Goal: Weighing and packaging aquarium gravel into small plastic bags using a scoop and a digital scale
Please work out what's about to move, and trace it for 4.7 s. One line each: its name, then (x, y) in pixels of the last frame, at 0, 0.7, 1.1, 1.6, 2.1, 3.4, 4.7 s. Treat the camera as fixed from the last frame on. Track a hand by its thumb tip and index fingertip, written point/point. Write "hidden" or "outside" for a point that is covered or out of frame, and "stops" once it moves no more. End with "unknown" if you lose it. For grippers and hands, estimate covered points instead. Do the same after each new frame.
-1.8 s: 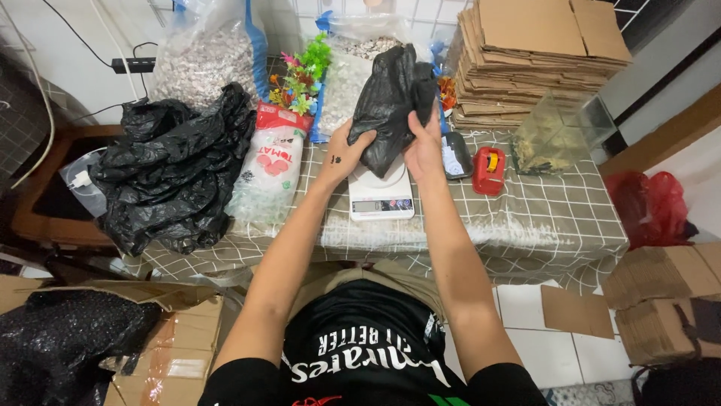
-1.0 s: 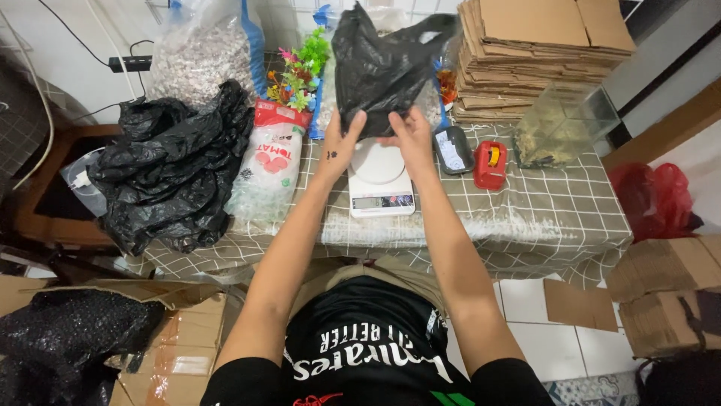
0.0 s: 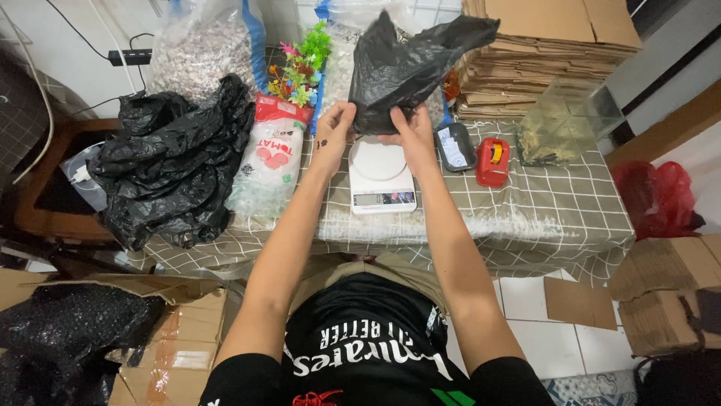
small black plastic bag: (397, 72) (371, 94) (356, 99) (404, 65) (388, 66) (391, 79) (379, 84)
left hand: (353, 103)/(360, 112) (341, 94)/(349, 83) (316, 93)/(321, 81) (362, 106)/(367, 96) (362, 108)/(366, 112) (385, 127)/(379, 114) (374, 116)/(377, 116)
right hand: (395, 107)/(404, 94) (383, 115)/(383, 120) (379, 122)/(381, 126) (408, 99)/(406, 100) (400, 102)/(399, 89) (396, 106)/(382, 99) (388, 111)/(395, 102)

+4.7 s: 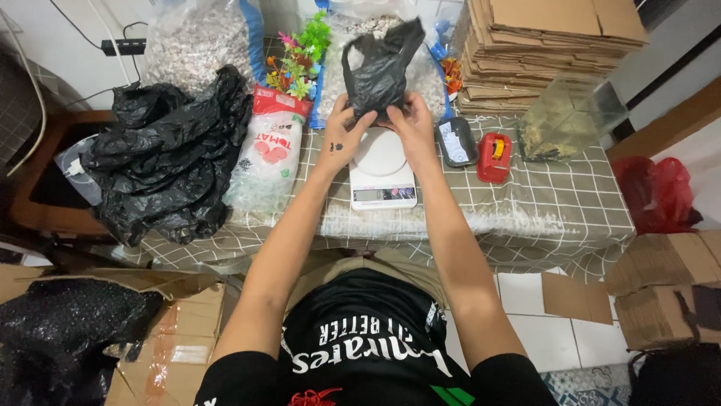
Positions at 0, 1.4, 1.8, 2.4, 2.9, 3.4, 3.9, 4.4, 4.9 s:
small black plastic bag: (379, 77) (377, 79) (370, 82) (367, 81) (371, 83) (370, 88) stops
left hand: (373, 110)/(377, 109) (369, 109)/(373, 110) (375, 112)/(373, 99) (369, 108)/(369, 99) (367, 111)/(369, 100) (369, 104)/(355, 80) (367, 108)/(358, 88) (369, 109)/(363, 94) (375, 111)/(366, 96)
right hand: (387, 104)/(395, 95) (383, 108)/(397, 84) (381, 107)/(391, 91) (377, 107)/(388, 94) (382, 108)/(385, 100) (373, 116)/(377, 101) (374, 111)/(381, 94) (375, 107)/(378, 99) (381, 108)/(382, 102)

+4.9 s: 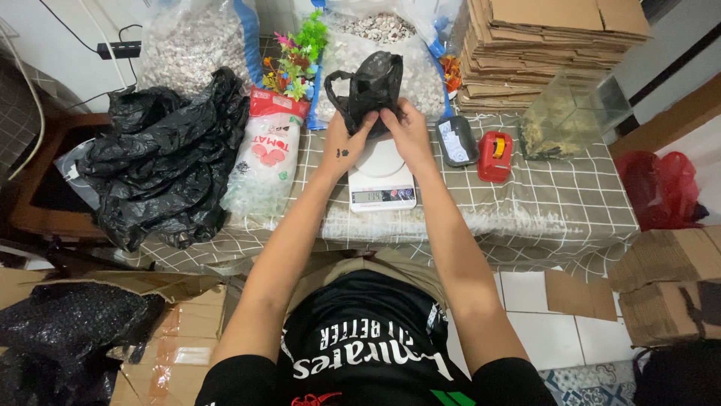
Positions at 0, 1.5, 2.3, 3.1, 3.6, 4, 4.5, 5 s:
small black plastic bag: (370, 91) (367, 100) (377, 102) (385, 113) (379, 112) (380, 122) (378, 128) (378, 134)
left hand: (375, 111)/(366, 96) (380, 92)/(366, 95) (371, 86)/(370, 91) (376, 111)/(371, 113) (374, 111)/(370, 108) (378, 133)/(382, 95) (372, 138)/(377, 119) (376, 143)/(375, 137)
right hand: (380, 108)/(382, 102) (377, 107)/(379, 99) (388, 107)/(392, 99) (387, 109)/(391, 95) (383, 116)/(393, 103) (393, 120)/(399, 121) (389, 136)/(383, 112) (386, 135)/(377, 118)

